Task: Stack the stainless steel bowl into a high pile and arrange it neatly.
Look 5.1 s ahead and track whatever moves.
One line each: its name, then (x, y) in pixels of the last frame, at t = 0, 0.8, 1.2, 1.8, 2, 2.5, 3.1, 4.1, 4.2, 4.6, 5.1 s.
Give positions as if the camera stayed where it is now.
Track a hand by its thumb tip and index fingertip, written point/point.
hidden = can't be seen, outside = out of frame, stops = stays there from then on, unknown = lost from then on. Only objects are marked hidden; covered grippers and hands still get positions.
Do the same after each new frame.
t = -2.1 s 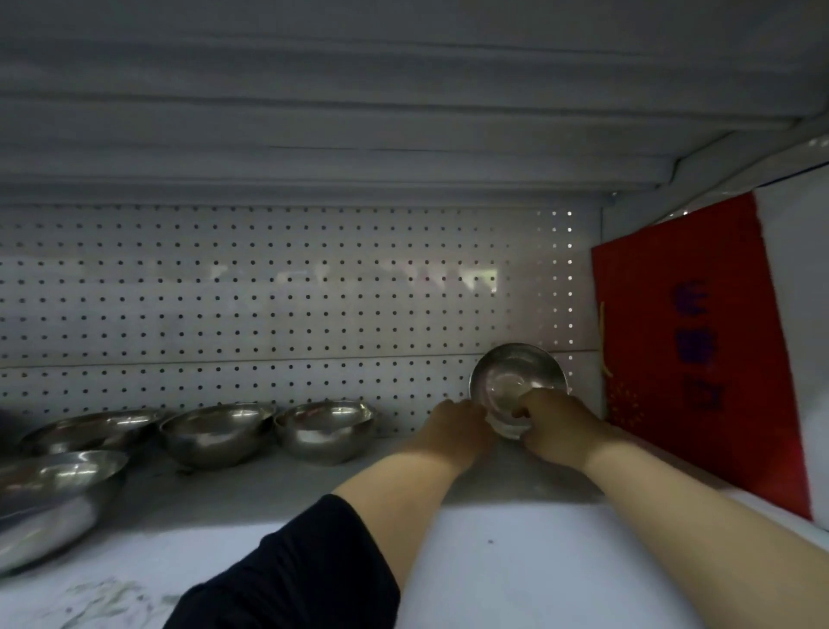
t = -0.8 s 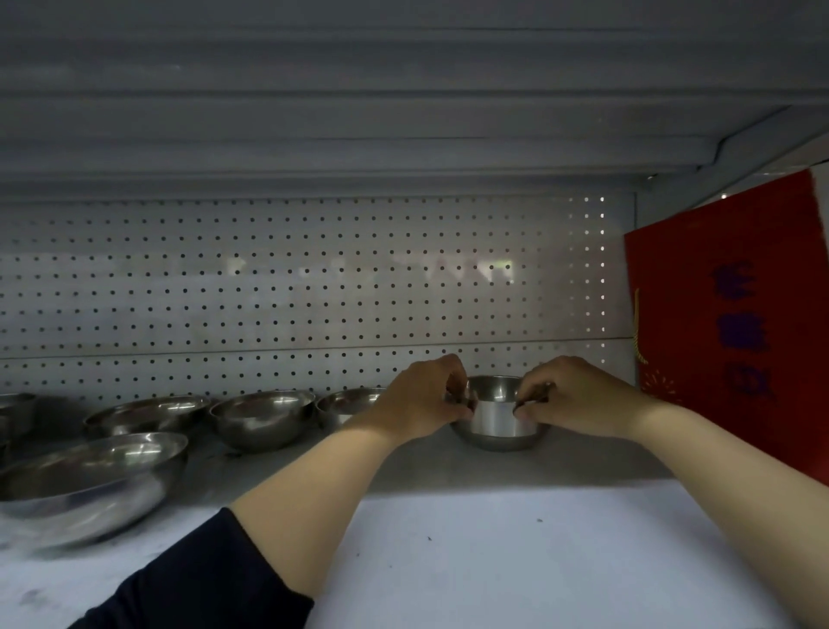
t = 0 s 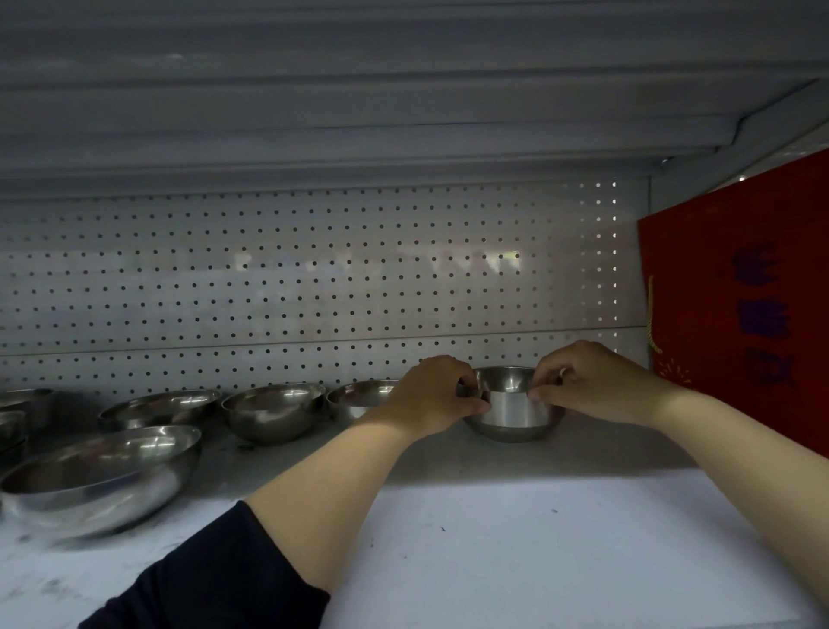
straight-sided steel bowl: (513, 403) (429, 405) stops
round steel bowl: (101, 480) (101, 480) (85, 493) (79, 484) (114, 438) (331, 339) (360, 376) (358, 386) (357, 386) (340, 388) (340, 388)
left hand: (489, 401)/(477, 391) (248, 397)/(248, 392) (78, 479)/(92, 469) (34, 515)/(29, 511) (76, 460)/(79, 455) (316, 345)/(318, 351) (344, 385)/(344, 384) (345, 395)/(354, 388) (345, 397)/(354, 388) (245, 320)/(259, 308) (239, 418)/(250, 407)
right hand: (524, 391)/(524, 400) (346, 385)/(344, 379) (87, 463)/(88, 446) (85, 496)/(89, 502) (126, 441)/(139, 440) (360, 337)/(353, 337) (386, 379)/(381, 378) (390, 390)/(389, 388) (390, 391)/(388, 390) (322, 335)/(313, 322) (276, 400)/(267, 391)

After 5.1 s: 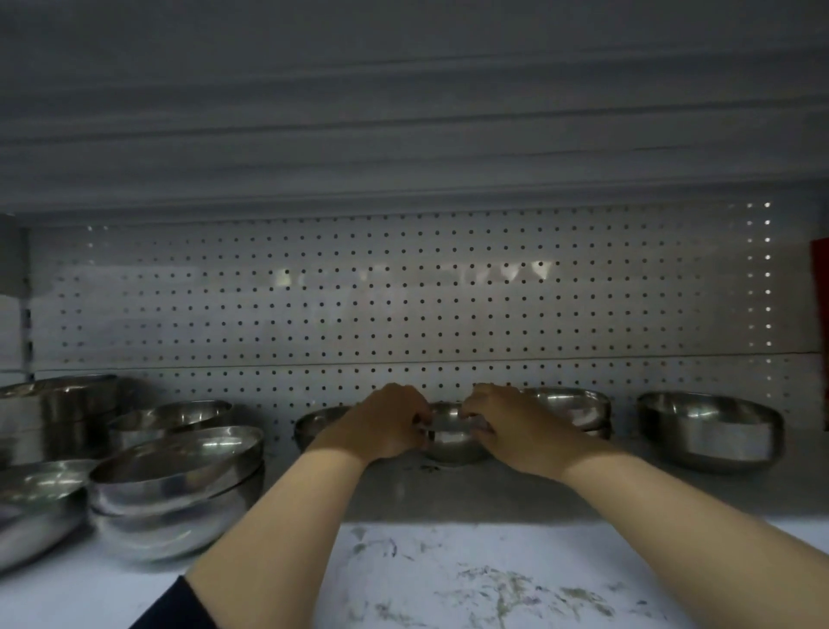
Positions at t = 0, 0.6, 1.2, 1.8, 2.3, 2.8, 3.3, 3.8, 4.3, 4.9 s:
round steel bowl: (452, 432) (447, 436) (515, 328) (560, 376) (563, 386) (561, 391) stops
round steel bowl: (317, 427) (317, 427) (317, 427) (317, 427) (317, 427) (317, 427) (317, 427) (317, 427) (352, 434) (349, 435)
left hand: (430, 438)/(432, 427) (429, 442)/(426, 437) (486, 337)/(488, 329) (531, 382)/(536, 378) (534, 391)/(537, 390) (537, 395)/(538, 387) (544, 412)/(537, 391) (410, 366)/(426, 347) (338, 429)/(346, 420) (329, 426)/(332, 416)
right hand: (471, 421)/(453, 411) (478, 429)/(476, 443) (538, 327)/(522, 318) (581, 381)/(566, 374) (582, 392)/(568, 387) (582, 396)/(571, 397) (585, 401)/(570, 399) (532, 355)/(519, 355) (382, 429)/(364, 426) (374, 438)/(372, 444)

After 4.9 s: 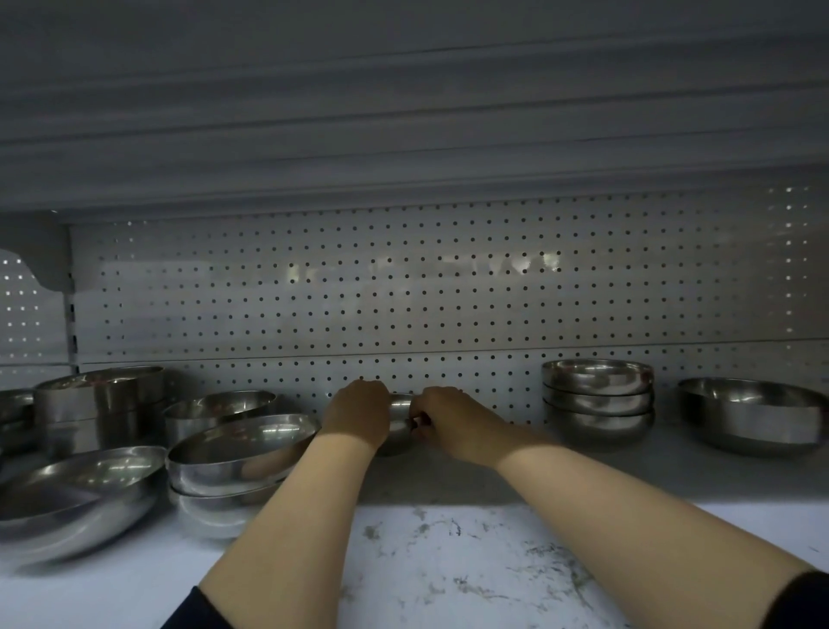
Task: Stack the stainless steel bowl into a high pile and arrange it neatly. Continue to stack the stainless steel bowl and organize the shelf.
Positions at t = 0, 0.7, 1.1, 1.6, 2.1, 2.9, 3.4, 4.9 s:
round steel bowl: (399, 421) (573, 315) (607, 336) (606, 351) (603, 357) stops
pair of nested round steel bowls: (233, 472) (233, 472) (233, 472) (233, 472) (233, 472) (233, 472) (233, 472) (434, 382)
left hand: (375, 413)/(375, 404) (550, 319)/(559, 309) (584, 344)/(593, 339) (579, 354)/(593, 350) (580, 359)/(588, 358) (577, 315)/(576, 294) (284, 395)/(285, 371) (418, 403)/(406, 378)
right hand: (419, 425)/(417, 430) (597, 323)/(586, 313) (627, 342)/(620, 341) (626, 355)/(616, 349) (626, 360)/(618, 356) (647, 330)/(633, 318) (421, 390)/(405, 376) (457, 400)/(463, 370)

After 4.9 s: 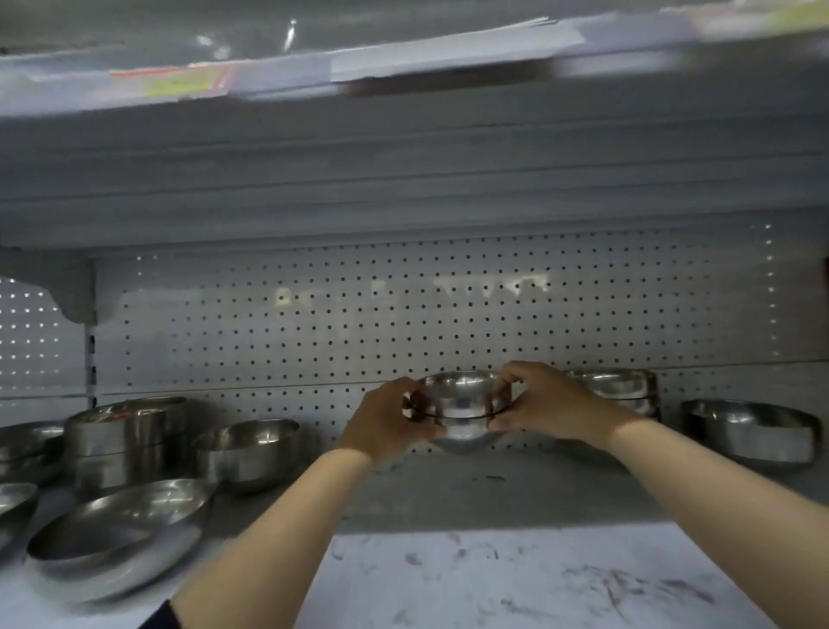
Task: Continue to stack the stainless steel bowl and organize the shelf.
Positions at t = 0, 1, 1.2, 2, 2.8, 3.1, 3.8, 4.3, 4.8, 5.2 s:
pair of nested round steel bowls: (459, 410) (449, 451) stops
round steel bowl: (120, 538) (120, 538) (120, 538) (109, 537) (445, 400) (446, 409) (438, 415) stops
straight-sided steel bowl: (249, 454) (249, 454) (249, 454) (249, 454) (249, 454) (249, 454) (249, 454) (249, 457) (240, 455) (361, 408)
left hand: (447, 430)/(434, 407) (427, 467)/(417, 437) (409, 449)/(405, 406) (75, 560)/(47, 568) (421, 402)/(424, 403) (424, 413)/(428, 415) (257, 413)/(278, 398) (203, 451)/(224, 448) (210, 464)/(208, 454) (314, 434)/(306, 424)
right hand: (484, 427)/(488, 398) (463, 448)/(476, 438) (463, 445)/(477, 440) (138, 545)/(140, 517) (462, 398)/(455, 398) (463, 405)/(457, 404) (444, 395)/(437, 387) (242, 442)/(233, 443) (246, 456)/(260, 462) (355, 433)/(365, 403)

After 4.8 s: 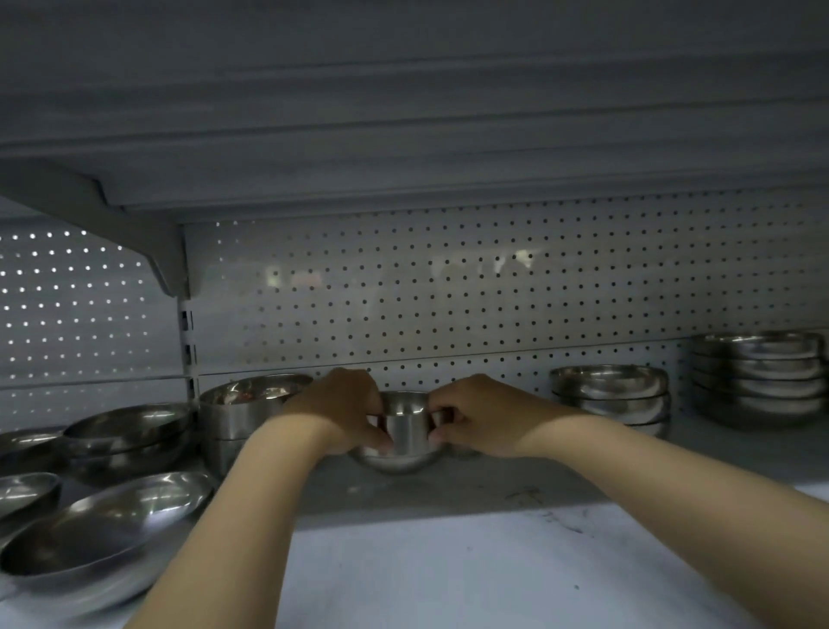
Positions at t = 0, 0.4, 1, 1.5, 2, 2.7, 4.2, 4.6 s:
straight-sided steel bowl: (400, 432) (633, 371) outside outside outside outside hidden hidden
left hand: (393, 442)/(381, 431) (628, 397)/(612, 387) outside outside outside outside (184, 428)/(214, 417) (194, 439)/(165, 438)
right hand: (428, 432)/(440, 437) (707, 393)/(661, 363) outside outside outside outside (275, 411)/(273, 410) (280, 359)/(306, 347)

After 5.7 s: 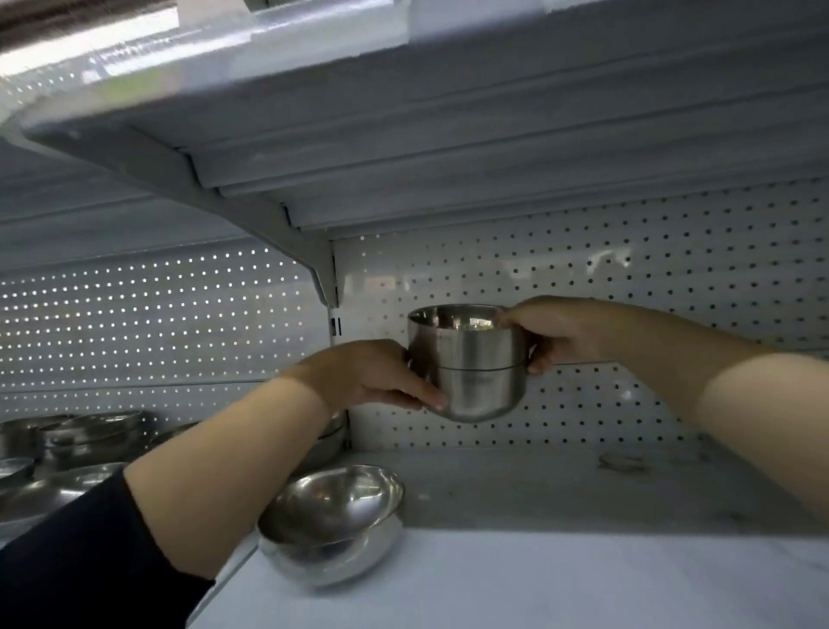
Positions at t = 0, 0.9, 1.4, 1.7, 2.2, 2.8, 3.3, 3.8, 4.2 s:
pair of nested straight-sided steel bowls: (468, 362) outside outside outside outside outside outside outside outside
left hand: (442, 412)/(437, 375) outside outside outside outside outside outside outside outside
right hand: (495, 332)/(490, 345) outside outside outside outside outside outside outside outside

